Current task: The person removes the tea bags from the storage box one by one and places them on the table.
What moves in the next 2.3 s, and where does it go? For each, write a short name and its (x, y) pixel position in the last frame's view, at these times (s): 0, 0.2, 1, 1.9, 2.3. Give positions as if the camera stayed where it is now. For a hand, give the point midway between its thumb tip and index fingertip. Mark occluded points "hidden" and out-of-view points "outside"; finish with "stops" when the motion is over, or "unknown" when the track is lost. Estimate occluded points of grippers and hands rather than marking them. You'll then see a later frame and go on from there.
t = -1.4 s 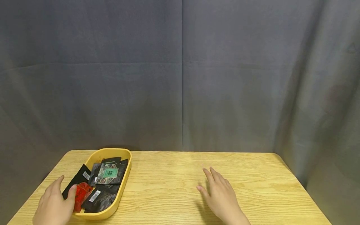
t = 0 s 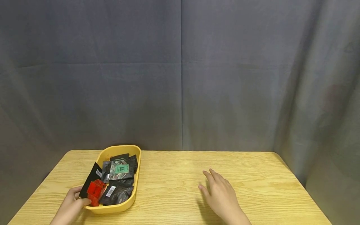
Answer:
left hand: (93, 190) (95, 188) (96, 182) (96, 184) unknown
right hand: (200, 175) (194, 175) (184, 173) (144, 167) unknown

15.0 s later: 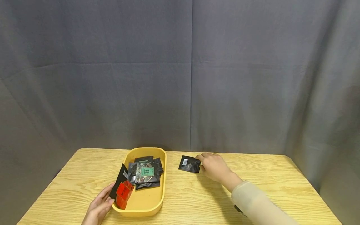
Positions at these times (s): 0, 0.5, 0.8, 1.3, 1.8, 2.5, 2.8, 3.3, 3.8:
right hand: (199, 159) (178, 154) (169, 155) (154, 162) (150, 170) (150, 172) (148, 172) (146, 168) unknown

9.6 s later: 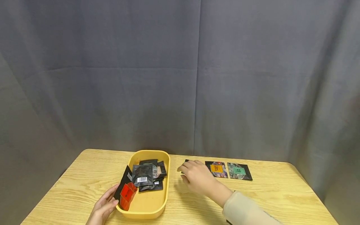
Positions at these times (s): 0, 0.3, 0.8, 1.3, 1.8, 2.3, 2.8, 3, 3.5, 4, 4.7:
black tea bag with red label: (125, 193) (125, 193) (125, 193) (125, 193) (125, 193) (124, 194) (124, 193) (126, 189) (127, 189) (132, 184) (149, 174)
right hand: (181, 170) (171, 171) (154, 174) (144, 182) (135, 183) (132, 184) (132, 184) (134, 181) (136, 179) (140, 174) (157, 167)

